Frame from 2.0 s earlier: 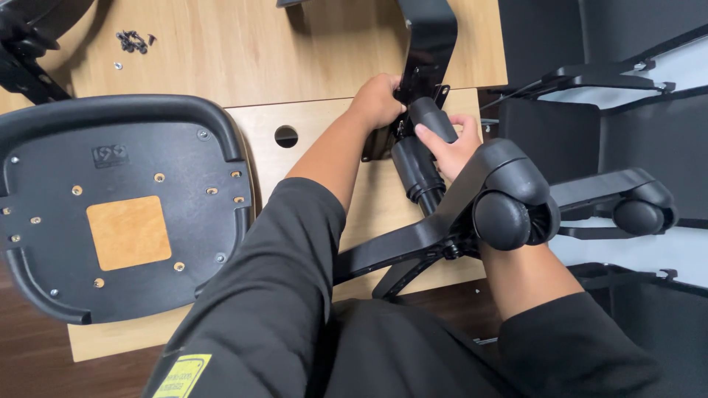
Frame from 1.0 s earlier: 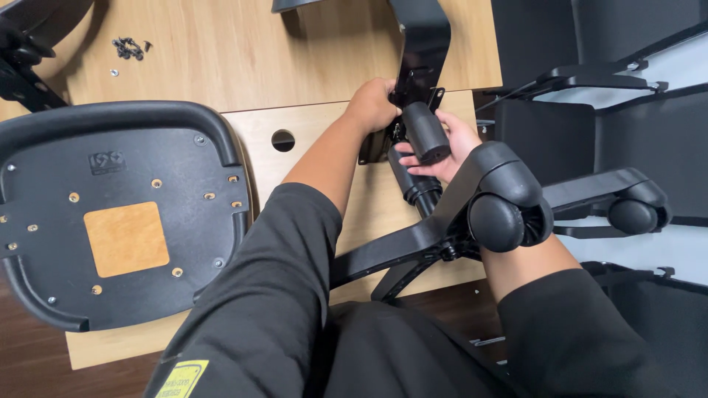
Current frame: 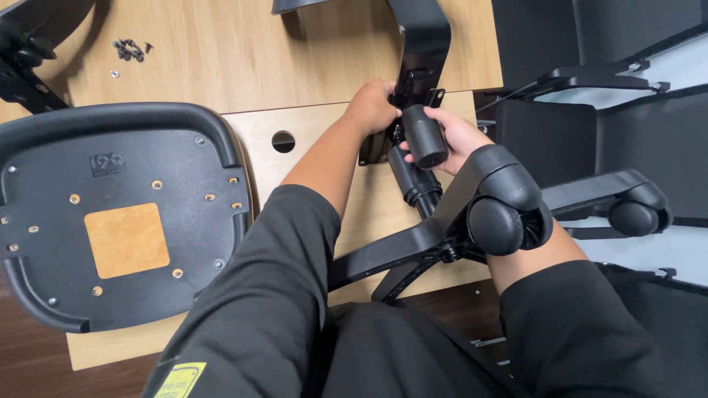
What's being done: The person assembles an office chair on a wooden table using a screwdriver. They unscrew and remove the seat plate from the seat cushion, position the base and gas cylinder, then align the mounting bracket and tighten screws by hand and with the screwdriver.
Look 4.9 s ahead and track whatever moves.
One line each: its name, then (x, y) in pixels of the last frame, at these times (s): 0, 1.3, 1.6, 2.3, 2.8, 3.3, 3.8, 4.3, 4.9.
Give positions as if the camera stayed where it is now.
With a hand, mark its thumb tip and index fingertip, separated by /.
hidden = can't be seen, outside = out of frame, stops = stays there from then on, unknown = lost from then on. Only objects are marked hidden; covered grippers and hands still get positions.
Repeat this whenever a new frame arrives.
left hand: (401, 115)/(408, 98) (403, 114)/(412, 98) (403, 114)/(411, 97) (402, 115)/(411, 98) (403, 115)/(411, 99) (401, 114)/(410, 98) (401, 115)/(413, 99) (405, 109)/(411, 106) (418, 105)/(416, 102)
right hand: (428, 105)/(409, 123) (414, 111)/(415, 128) (422, 108)/(410, 120) (428, 109)/(414, 124) (418, 111)/(412, 125) (421, 110)/(413, 123) (426, 111)/(412, 128) (427, 114)/(413, 131) (420, 113)/(417, 135)

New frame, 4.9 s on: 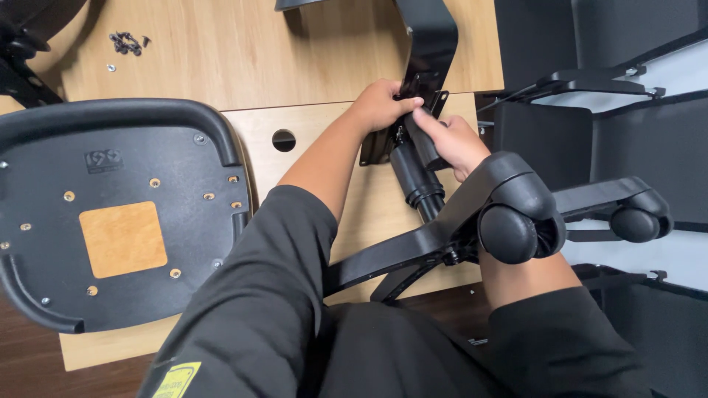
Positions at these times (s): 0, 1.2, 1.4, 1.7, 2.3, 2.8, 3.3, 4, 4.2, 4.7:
right hand: (422, 113)/(417, 135) (429, 108)/(424, 128) (423, 110)/(406, 127) (407, 121)/(425, 117) (415, 117)/(443, 116) (406, 126)/(422, 129) (419, 118)/(410, 129) (409, 124)/(416, 133) (424, 116)/(411, 128) (414, 112)/(423, 127)

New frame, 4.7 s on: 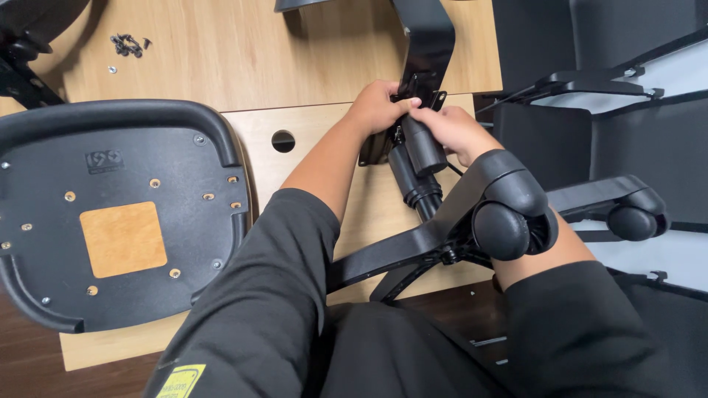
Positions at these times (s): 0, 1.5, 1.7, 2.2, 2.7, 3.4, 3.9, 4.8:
black cylindrical tension knob: (423, 145) (422, 132) (423, 141) (423, 142) (426, 144) (442, 156) (453, 160) (446, 166)
left hand: (417, 104)/(415, 101) (418, 101)/(416, 96) (417, 101)/(415, 97) (417, 100)/(413, 96) (418, 101)/(415, 97) (417, 105)/(416, 103) (401, 87)/(403, 101) (403, 96)/(402, 103)
right hand: (413, 115)/(423, 129) (405, 125)/(430, 112) (404, 129)/(431, 109) (416, 107)/(400, 133) (406, 137)/(429, 123) (424, 159)/(447, 151) (433, 164)/(454, 149) (431, 177)/(430, 148)

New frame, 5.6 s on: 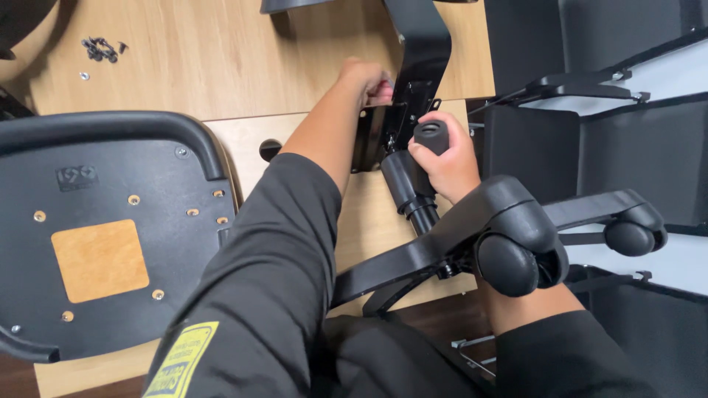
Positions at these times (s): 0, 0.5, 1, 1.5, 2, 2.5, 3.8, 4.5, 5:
black cylindrical tension knob: (431, 140) (448, 134) (462, 123) outside outside outside outside outside outside
long silver bolt: (355, 83) (317, 54) (252, 89) (82, 182) hidden outside outside outside outside
left hand: (384, 77)/(386, 79) (284, 19)/(285, 18) unknown
right hand: (411, 146)/(420, 124) (428, 129)/(439, 105) (416, 90)/(442, 32) unknown

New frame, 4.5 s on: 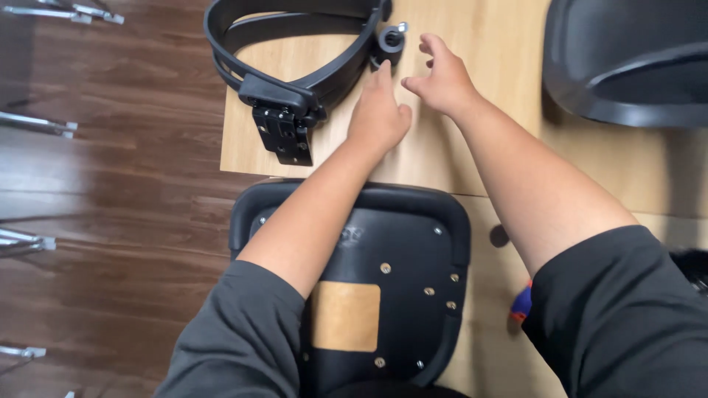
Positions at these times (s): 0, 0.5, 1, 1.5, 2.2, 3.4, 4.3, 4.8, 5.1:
left hand: (405, 107)/(384, 58) (597, 188)/(622, 112) (692, 312)/outside (518, 235)/(511, 222) (548, 217)/(543, 211) (547, 217)/(549, 217) (473, 184)/(470, 182) (494, 206)/(493, 208) (560, 203)/(549, 204)
right hand: (404, 81)/(424, 34) (592, 157)/(617, 120) unknown

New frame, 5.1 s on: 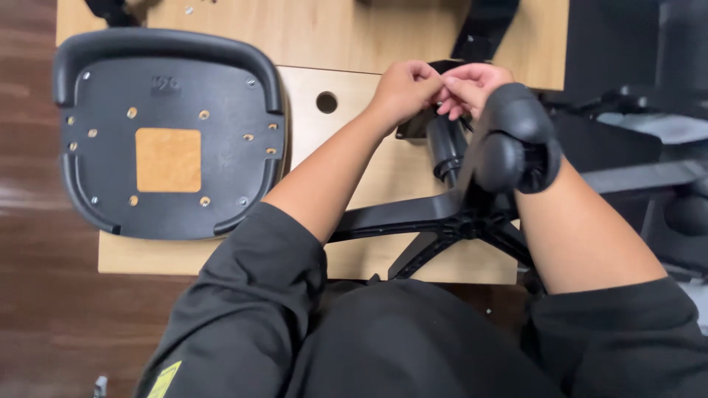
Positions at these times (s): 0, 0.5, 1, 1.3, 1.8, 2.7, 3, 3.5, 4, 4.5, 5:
wheeled chair base with gas cylinder and mounting bracket: (448, 151) (448, 151) (448, 151) (448, 151) (454, 162) (456, 153) (454, 153) (454, 162) (460, 176) (455, 156) (452, 155)
left hand: (443, 81)/(438, 88) (428, 115)/(426, 109) (422, 131)/(426, 116) (421, 129)/(424, 116) (492, 40)/(480, 31) (486, 16)/(481, 33) (484, 18)/(479, 39) (479, 12)/(487, 43) (480, 27)/(478, 59) (436, 117)/(447, 81) (436, 114)/(436, 77)
right hand: (450, 79)/(442, 83) (504, 83)/(490, 79) (466, 119)/(458, 124) (462, 122)/(454, 127) (460, 121)/(456, 126) (451, 115)/(449, 121) (452, 113)/(453, 118) (454, 119)/(457, 121) (451, 130)/(451, 134) (458, 114)/(455, 124) (456, 115)/(455, 125)

